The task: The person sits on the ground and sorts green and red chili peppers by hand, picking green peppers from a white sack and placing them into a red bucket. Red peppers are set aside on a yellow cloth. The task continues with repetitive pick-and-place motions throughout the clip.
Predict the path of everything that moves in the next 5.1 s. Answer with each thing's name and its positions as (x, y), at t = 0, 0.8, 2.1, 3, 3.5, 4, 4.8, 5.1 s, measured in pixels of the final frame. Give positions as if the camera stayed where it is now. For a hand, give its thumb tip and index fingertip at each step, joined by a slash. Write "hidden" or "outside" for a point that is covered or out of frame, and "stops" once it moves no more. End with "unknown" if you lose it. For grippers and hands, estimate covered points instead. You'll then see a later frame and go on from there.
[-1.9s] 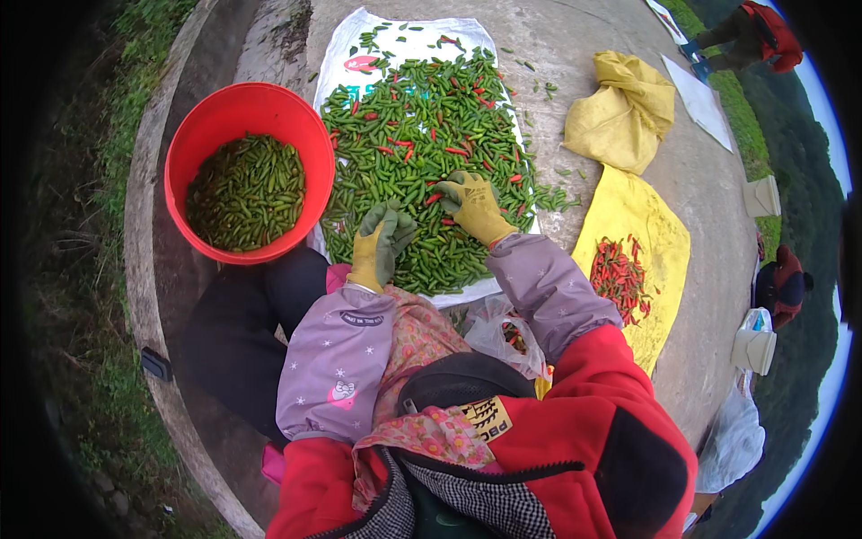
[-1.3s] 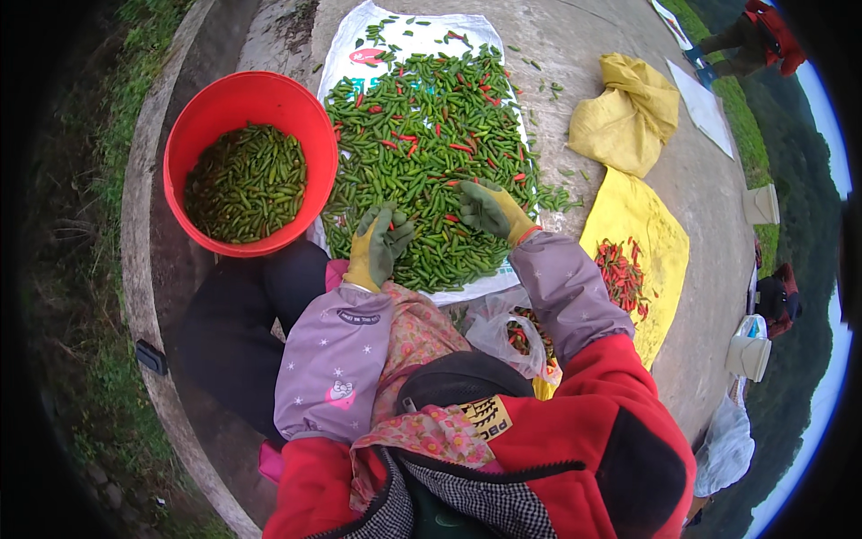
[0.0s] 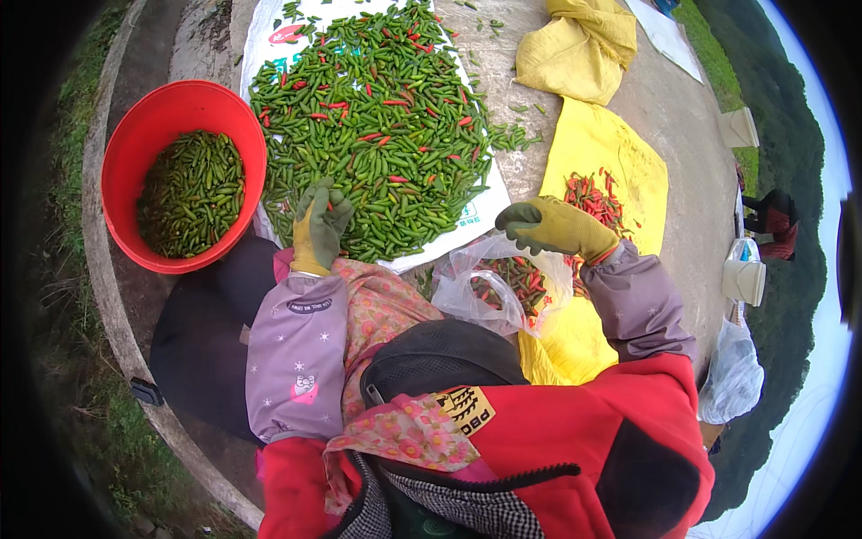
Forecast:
small red chili pepper: hidden (339, 208) (359, 194) hidden hidden hidden hidden hidden
red chili pepper: hidden hidden (367, 137) (367, 137) (366, 140) (366, 144) (348, 162) (326, 163)
dark red chili pepper: hidden hidden hidden hidden (350, 235) hidden hidden (335, 208)
left hand: (323, 190)/(330, 182) (327, 193)/(332, 182) (327, 185)/(351, 175) (380, 209)/(389, 198) (329, 188)/(352, 188) (369, 157)/(365, 139) (349, 167)/(345, 167) (330, 168)/(337, 172)
right hand: (510, 231)/(501, 228) (368, 171)/(365, 155) (384, 190)/(390, 176) (452, 179)/(449, 163) (383, 145)/(379, 126) (403, 151)/(407, 142) (389, 147)/(396, 132) (394, 146)/(401, 135)

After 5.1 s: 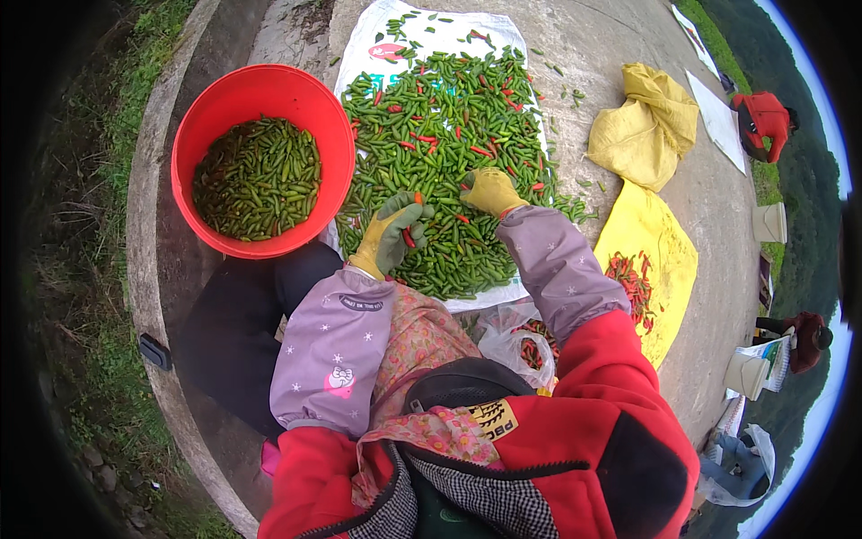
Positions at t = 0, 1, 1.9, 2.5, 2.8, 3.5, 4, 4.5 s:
red chili pepper: (418, 198) (486, 246) hidden hidden hidden hidden hidden hidden
small red chili pepper: hidden (524, 220) (524, 220) (514, 225) (496, 232) (448, 249) stops
left hand: (414, 201)/(418, 205) (477, 252)/(474, 222) (461, 252)/(463, 230) (461, 249)/(461, 224) (463, 245)/(463, 238) (437, 225)/(451, 225) stops
right hand: (466, 191)/(474, 182) (458, 251)/(453, 232) (612, 261)/(618, 255) (510, 236)/(518, 226) (476, 266)/(484, 243) (524, 232)/(537, 226) (529, 223)/(540, 215) (508, 208)/(512, 195)

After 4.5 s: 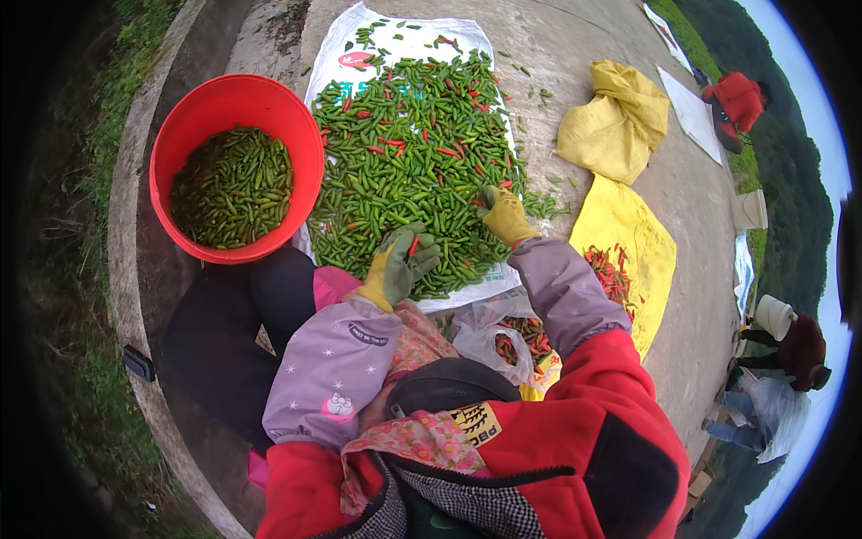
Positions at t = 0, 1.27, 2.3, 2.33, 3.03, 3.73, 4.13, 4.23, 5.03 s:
long red chili pepper: (447, 151) (447, 151) (447, 151) (447, 151) (432, 170) (384, 246) (386, 242) (385, 242) (501, 216)
left hand: (407, 229)/(418, 227) (399, 209)/(392, 184) (387, 193)/(385, 174) (387, 196)/(383, 175) (381, 211)/(389, 206) (372, 215)/(385, 209) (367, 216)/(380, 208) (365, 214)/(379, 207) (404, 210)/(405, 197)
right hand: (479, 208)/(482, 195) (561, 239)/(561, 229) (438, 174)/(443, 160) (432, 170)/(438, 155) (429, 181)/(427, 175) (402, 182)/(415, 163) (423, 182)/(420, 173) (432, 175)/(429, 164) (500, 229)/(497, 218)

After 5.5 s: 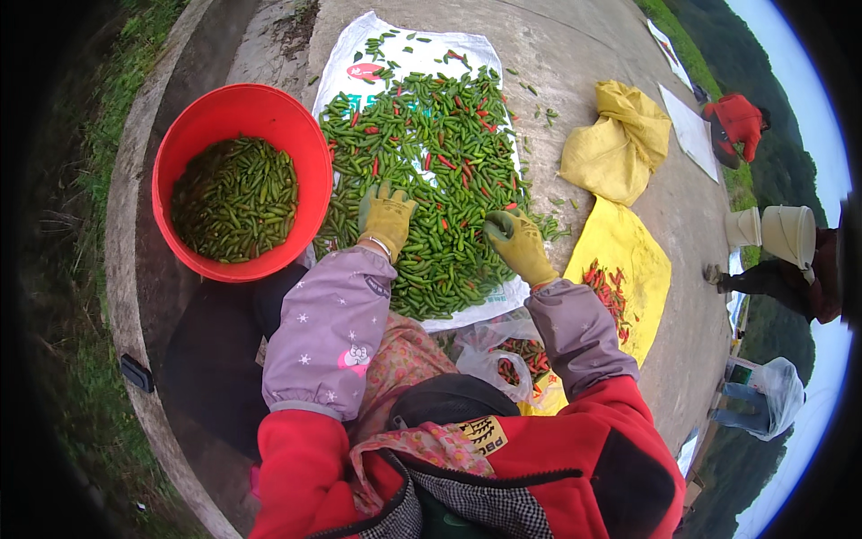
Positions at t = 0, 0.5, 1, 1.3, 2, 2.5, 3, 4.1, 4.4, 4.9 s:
red chili pepper: (444, 224) (450, 235) (409, 213) (376, 239) (376, 256) (375, 274) (370, 265) (459, 230) hidden hidden
left hand: (403, 213)/(409, 205) (396, 217)/(400, 209) (386, 220)/(389, 221) (367, 229)/(378, 222) (371, 230)/(384, 231) (368, 249)/(377, 241) (359, 247)/(368, 237) (398, 246)/(411, 231) (434, 246)/(427, 223) (416, 243)/(421, 227)
right hand: (489, 232)/(495, 218) (456, 243)/(464, 229) (419, 232)/(421, 213) (378, 165)/(378, 143) (418, 205)/(420, 184) (399, 191)/(397, 170) (410, 210)/(412, 197) (457, 247)/(463, 227) (595, 275)/(604, 262) (487, 223)/(497, 209)

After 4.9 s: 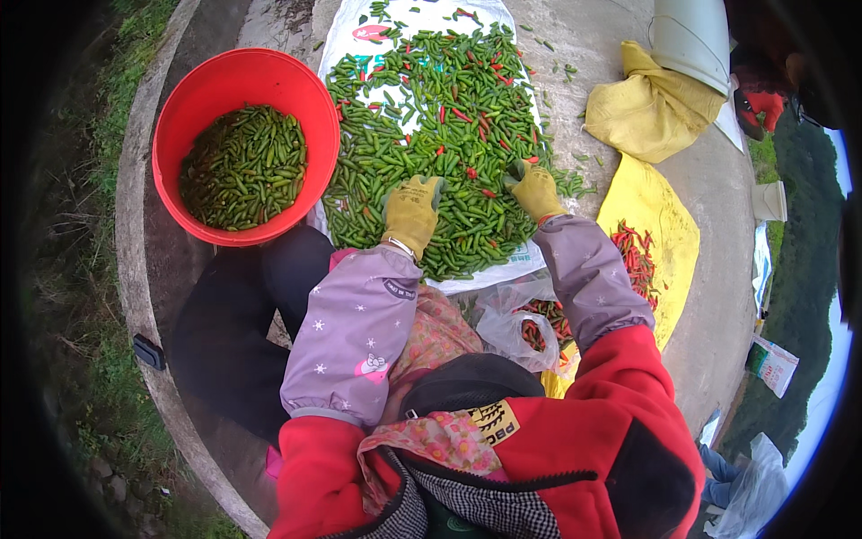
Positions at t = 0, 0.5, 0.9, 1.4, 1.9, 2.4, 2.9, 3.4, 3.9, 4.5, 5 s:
red chili pepper: hidden (407, 190) (397, 188) (398, 202) (388, 208) (378, 215) hidden hidden hidden hidden hidden
left hand: (433, 201)/(437, 183) (397, 191)/(397, 191) (386, 194)/(387, 187) (386, 186)/(401, 180) (440, 223)/(432, 204) (362, 186)/(373, 176) (456, 239)/(452, 207) (435, 178)/(430, 152) (437, 188)/(441, 170) (394, 204)/(391, 191) (384, 201)/(383, 187)
right hand: (508, 181)/(518, 166) (497, 170)/(511, 150) (457, 174)/(468, 157) (530, 155)/(513, 155) (483, 194)/(494, 181) (443, 206)/(429, 205) (424, 243)/(425, 233) (623, 248)/(612, 251) (524, 148)/(526, 138) (454, 167)/(452, 158) (495, 158)/(495, 152)

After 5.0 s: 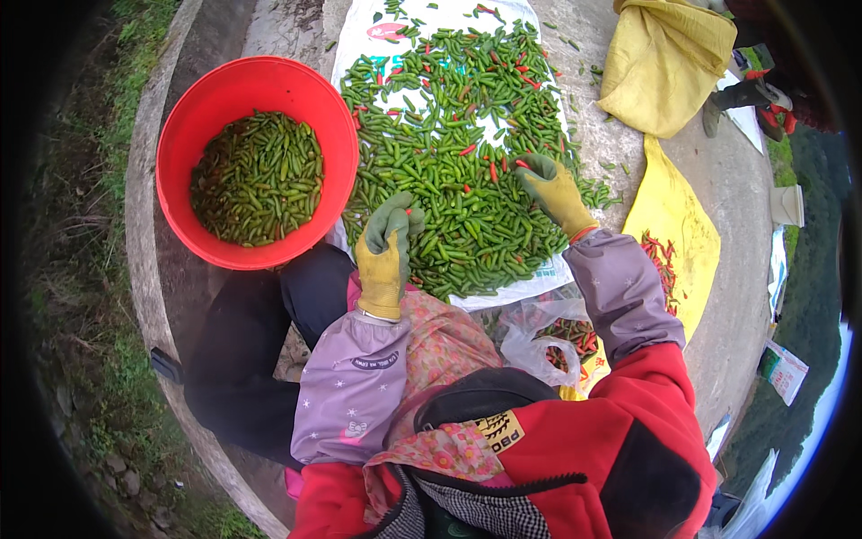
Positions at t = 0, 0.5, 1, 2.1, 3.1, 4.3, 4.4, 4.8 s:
left hand: (407, 219)/(406, 203) (396, 226)/(400, 205) (401, 228)/(407, 208) (455, 210)/(458, 197) (434, 226)/(432, 212) (419, 230)/(429, 206) (420, 230)/(431, 209) (422, 220)/(428, 205)
right hand: (521, 169)/(521, 161) (492, 182)/(499, 165) (508, 184)/(481, 177) (494, 158)/(507, 142) (474, 186)/(480, 171) (588, 210)/(579, 200) (642, 229)/(643, 217) (594, 218)/(599, 197)

